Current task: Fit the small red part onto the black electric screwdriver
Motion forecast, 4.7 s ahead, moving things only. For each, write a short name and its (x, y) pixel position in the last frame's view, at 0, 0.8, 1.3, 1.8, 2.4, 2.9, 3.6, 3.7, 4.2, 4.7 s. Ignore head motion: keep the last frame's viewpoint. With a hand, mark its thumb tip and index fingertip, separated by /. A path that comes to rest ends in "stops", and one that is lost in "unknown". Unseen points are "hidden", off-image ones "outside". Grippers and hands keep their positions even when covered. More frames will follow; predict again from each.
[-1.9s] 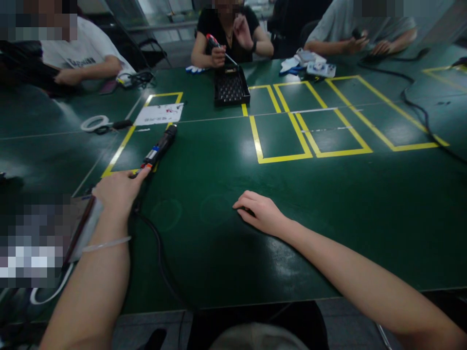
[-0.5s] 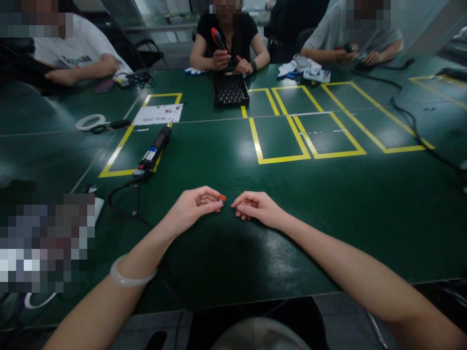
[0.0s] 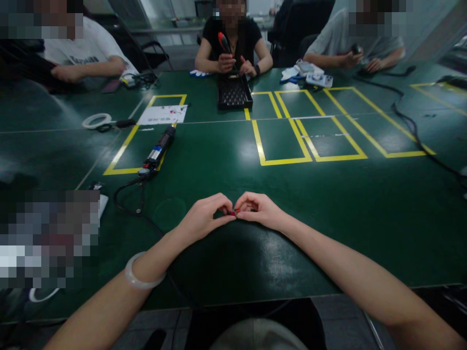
black electric screwdriver: (158, 150) (161, 151) (184, 158) (242, 175) (249, 182) (247, 179) (221, 166) (210, 161) (162, 153) (163, 152)
small red part: (233, 212) (238, 209) (241, 203) (246, 200) (238, 205) (231, 197) (206, 181) (196, 177) (153, 166) (155, 170)
left hand: (235, 217)/(231, 215) (160, 177)/(149, 185) (199, 185)/(189, 191) (230, 211)/(221, 213) (228, 216)/(218, 219) (233, 202)/(213, 204) (206, 185)/(188, 192) (197, 181)/(178, 190) (156, 172)/(138, 180) (161, 172)/(151, 168)
right hand: (235, 218)/(237, 211) (239, 212)/(243, 207) (241, 208)/(245, 204) (249, 204)/(250, 204) (240, 212)/(238, 210) (241, 212)/(228, 200) (243, 212)/(235, 204) (242, 212)/(236, 206) stops

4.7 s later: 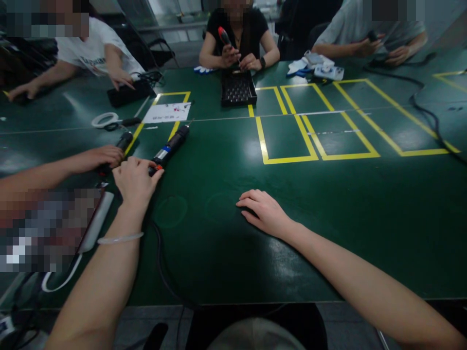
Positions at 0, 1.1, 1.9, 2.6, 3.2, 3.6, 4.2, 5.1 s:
black electric screwdriver: (165, 151) (165, 151) (164, 152) (199, 159) (249, 183) (249, 183) (246, 179) (174, 151)
small red part: (158, 168) (233, 211) (237, 208) (242, 202) (241, 205) (239, 204) (232, 197) (165, 165)
left hand: (163, 170)/(154, 166) (232, 218)/(230, 213) (155, 175)/(142, 185) (209, 190)/(200, 194) (231, 219)/(220, 218) (235, 215)/(221, 214) (233, 202)/(214, 204) (170, 170)/(149, 179)
right hand: (243, 212)/(238, 207) (234, 220)/(235, 211) (240, 212)/(240, 205) (243, 206)/(247, 204) (242, 212)/(243, 212) (243, 209)/(237, 209) (244, 210)/(230, 200) (246, 210)/(239, 211)

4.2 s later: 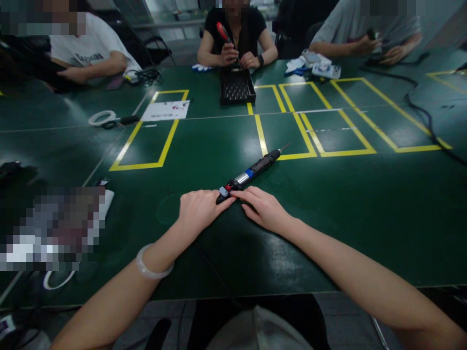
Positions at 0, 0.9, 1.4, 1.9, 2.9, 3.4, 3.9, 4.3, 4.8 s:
black electric screwdriver: (247, 175) (175, 148) (168, 147) (168, 147) (168, 147) (171, 148) (191, 153) (234, 166) (251, 178)
small red part: (233, 193) (165, 163) (160, 163) (203, 177) (238, 202) (242, 197) (243, 194) (245, 195) (242, 201)
left hand: (233, 198)/(215, 201) (170, 168)/(149, 177) (165, 165)/(154, 163) (204, 176)/(203, 177) (226, 199)/(228, 190) (165, 174)/(152, 182) (204, 181)/(192, 187) (231, 204)/(222, 205) (232, 214)/(222, 215)
right hand: (245, 205)/(231, 196) (247, 206)/(240, 207) (246, 207)/(240, 207) (244, 204)/(239, 205) (240, 207)/(243, 200) (245, 201)/(247, 196) (247, 197)/(248, 195) (249, 199)/(249, 200) (244, 207)/(244, 208)

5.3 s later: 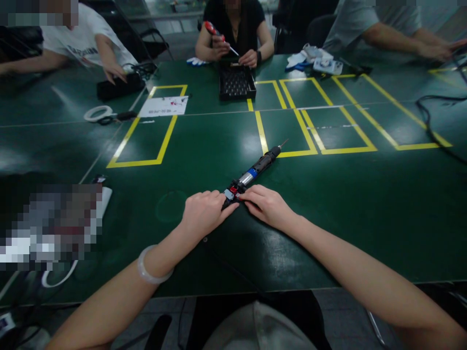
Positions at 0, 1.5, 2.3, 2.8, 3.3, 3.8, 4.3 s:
black electric screwdriver: (250, 175) (167, 146) (169, 144) (169, 144) (169, 144) (169, 144) (176, 147)
small red part: (239, 196) (160, 159) (182, 161) (237, 198) (238, 202) (242, 198) (242, 198)
left hand: (237, 205)/(220, 205) (165, 164)/(146, 175) (179, 159)/(181, 157) (236, 204)/(237, 196) (238, 207)/(235, 204) (188, 170)/(182, 164) (179, 172)/(169, 180)
right hand: (246, 202)/(239, 201) (248, 202)/(240, 203) (248, 201)/(241, 202) (242, 203)/(239, 200) (239, 210)/(240, 201) (245, 202)/(244, 194) (244, 202)/(248, 198)

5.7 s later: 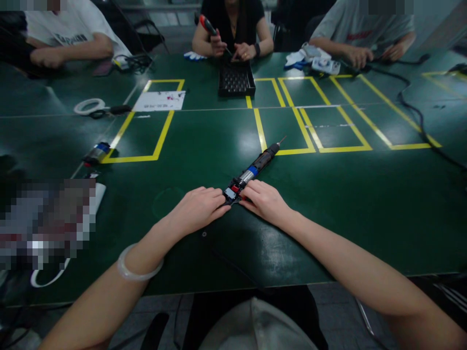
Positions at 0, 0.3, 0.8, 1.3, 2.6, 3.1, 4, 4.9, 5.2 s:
black electric screwdriver: (250, 172) (250, 172) (248, 169) (216, 155) (165, 139) (165, 139) (165, 139) (180, 144) (203, 152)
small red part: (240, 195) (239, 192) (234, 189) (202, 171) (175, 157) (235, 195) (239, 198) (241, 197) (241, 195)
left hand: (229, 207)/(220, 207) (229, 204)/(219, 204) (237, 195)/(218, 196) (204, 177)/(186, 182) (177, 158)/(174, 156) (231, 196)/(238, 194) (197, 175)/(195, 167) (195, 172)/(186, 176) (214, 185)/(206, 187)
right hand: (239, 200)/(241, 199) (244, 197)/(239, 197) (241, 196)/(233, 193) (246, 200)/(241, 199) (244, 201)/(238, 201) (239, 201)/(239, 197) (242, 203)/(242, 195) (242, 201)/(245, 197) (243, 198)/(247, 196)

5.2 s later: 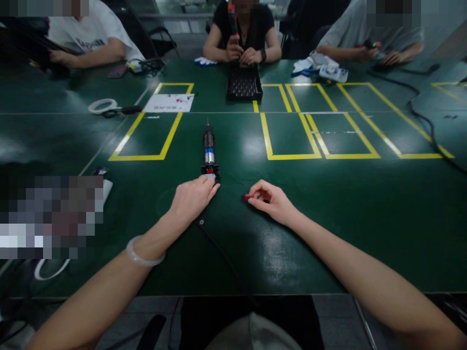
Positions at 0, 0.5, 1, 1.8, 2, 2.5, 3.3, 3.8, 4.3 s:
black electric screwdriver: (209, 154) (249, 170) (250, 173) (248, 170) (248, 170) (230, 161) (175, 141) stops
small red part: (246, 197) (246, 197) (242, 196) (233, 190) (233, 190) (213, 176) (167, 157) (167, 157) (210, 172)
left hand: (219, 187)/(211, 188) (224, 201)/(218, 199) (225, 207)/(220, 204) (228, 201)/(215, 194) (235, 195)/(216, 192) (215, 179)/(194, 179) (170, 159)/(151, 158) (172, 160)/(163, 157) (211, 174)/(211, 172)
right hand: (248, 201)/(251, 199) (249, 202)/(248, 202) (245, 202)/(242, 200) (240, 208)/(230, 193) (240, 210)/(229, 191) (244, 209)/(233, 193) (245, 209)/(235, 198) (245, 208)/(235, 198) (247, 202)/(239, 194)

